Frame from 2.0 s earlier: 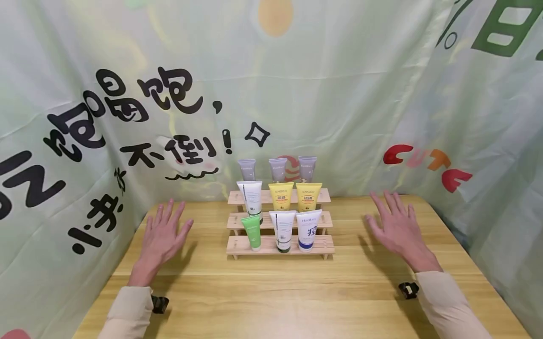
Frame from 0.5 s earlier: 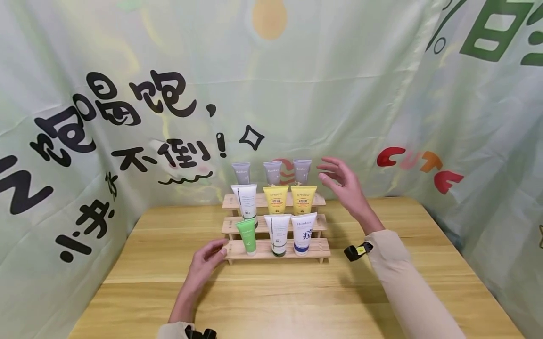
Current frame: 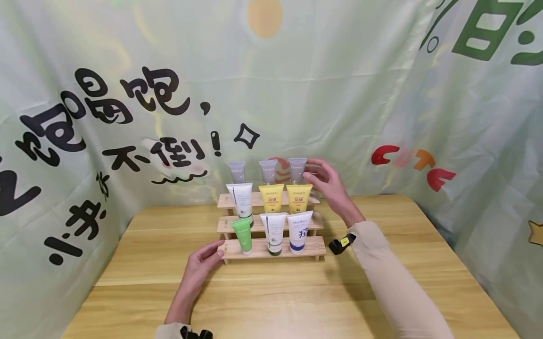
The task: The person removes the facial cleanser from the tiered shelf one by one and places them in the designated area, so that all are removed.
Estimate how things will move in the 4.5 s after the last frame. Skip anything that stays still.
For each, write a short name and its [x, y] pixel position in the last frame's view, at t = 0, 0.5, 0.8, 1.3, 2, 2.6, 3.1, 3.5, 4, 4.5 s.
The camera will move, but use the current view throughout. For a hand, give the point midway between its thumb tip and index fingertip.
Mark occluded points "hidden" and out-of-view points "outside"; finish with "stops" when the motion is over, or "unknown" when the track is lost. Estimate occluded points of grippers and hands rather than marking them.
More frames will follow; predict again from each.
grey cleanser tube: [297, 171] [297, 171] [297, 171] [300, 170] [327, 179] [340, 192] [334, 205] [330, 214] stops
right hand: [310, 168] [305, 172] [305, 176] [308, 173] [337, 174] [351, 187] [343, 201] [337, 210] stops

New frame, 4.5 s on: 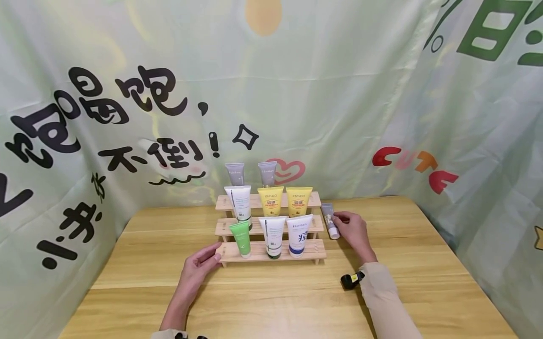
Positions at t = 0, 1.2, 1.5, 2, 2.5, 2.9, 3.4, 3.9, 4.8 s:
grey cleanser tube: [267, 174] [267, 174] [267, 174] [267, 174] [267, 174] [267, 174] [267, 174] [268, 175] [300, 165]
right hand: [339, 216] [341, 195] [331, 183] [310, 172] [296, 167] [288, 164] [280, 167] [276, 173] [311, 155]

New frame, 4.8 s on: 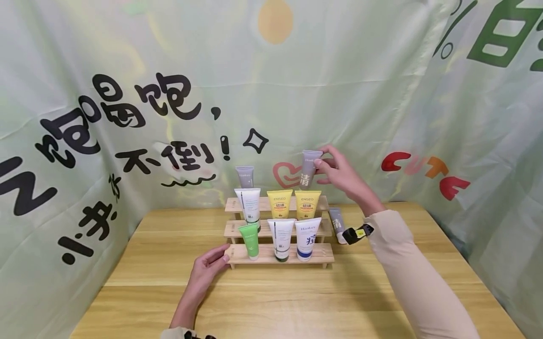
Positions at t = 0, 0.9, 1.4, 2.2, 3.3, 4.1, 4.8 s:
grey cleanser tube: [309, 169] [346, 192] [355, 202] [364, 204] [357, 214] [353, 221] [351, 223]
right hand: [320, 158] [353, 170] [363, 187] [375, 199] [368, 211] [364, 219] [361, 220]

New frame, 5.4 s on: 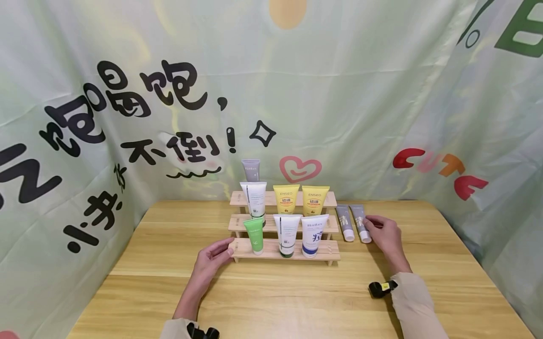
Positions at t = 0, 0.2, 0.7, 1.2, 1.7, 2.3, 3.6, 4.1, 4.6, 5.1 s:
grey cleanser tube: [252, 171] [252, 171] [252, 171] [252, 171] [252, 171] [252, 171] [252, 171] [254, 170] [269, 159] [285, 153]
right hand: [372, 218] [374, 217] [369, 201] [353, 177] [325, 168] [289, 167] [258, 165] [260, 166] [277, 147] [297, 138]

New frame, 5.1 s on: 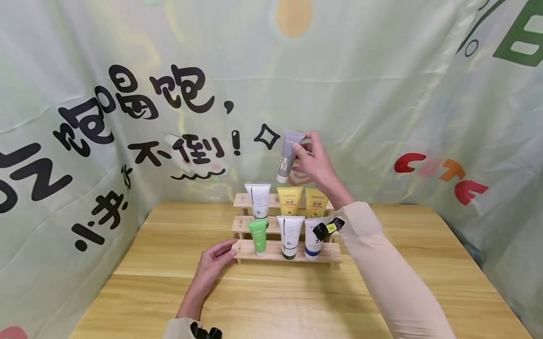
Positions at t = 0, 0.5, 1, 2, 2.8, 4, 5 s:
grey cleanser tube: [288, 156] [311, 147] [330, 161] [358, 183] [392, 204] [385, 223] [381, 226]
right hand: [301, 142] [327, 130] [343, 137] [364, 174] [402, 199] [396, 223] [392, 225]

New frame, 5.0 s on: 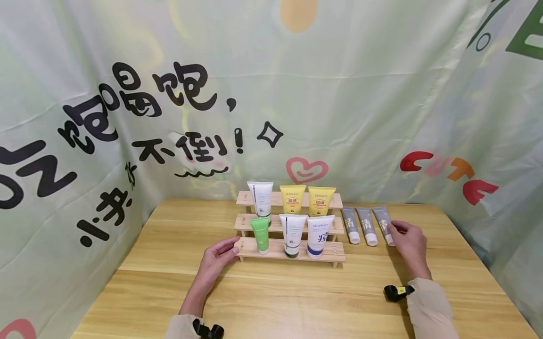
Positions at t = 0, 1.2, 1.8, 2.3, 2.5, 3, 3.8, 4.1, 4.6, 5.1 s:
yellow cleanser tube: [321, 202] [321, 202] [321, 202] [321, 202] [321, 202] [321, 202] [322, 201] [334, 196] [349, 196] [354, 194]
right hand: [397, 225] [401, 217] [385, 206] [370, 204] [363, 205] [340, 206] [330, 211] [339, 203] [357, 196] [361, 197]

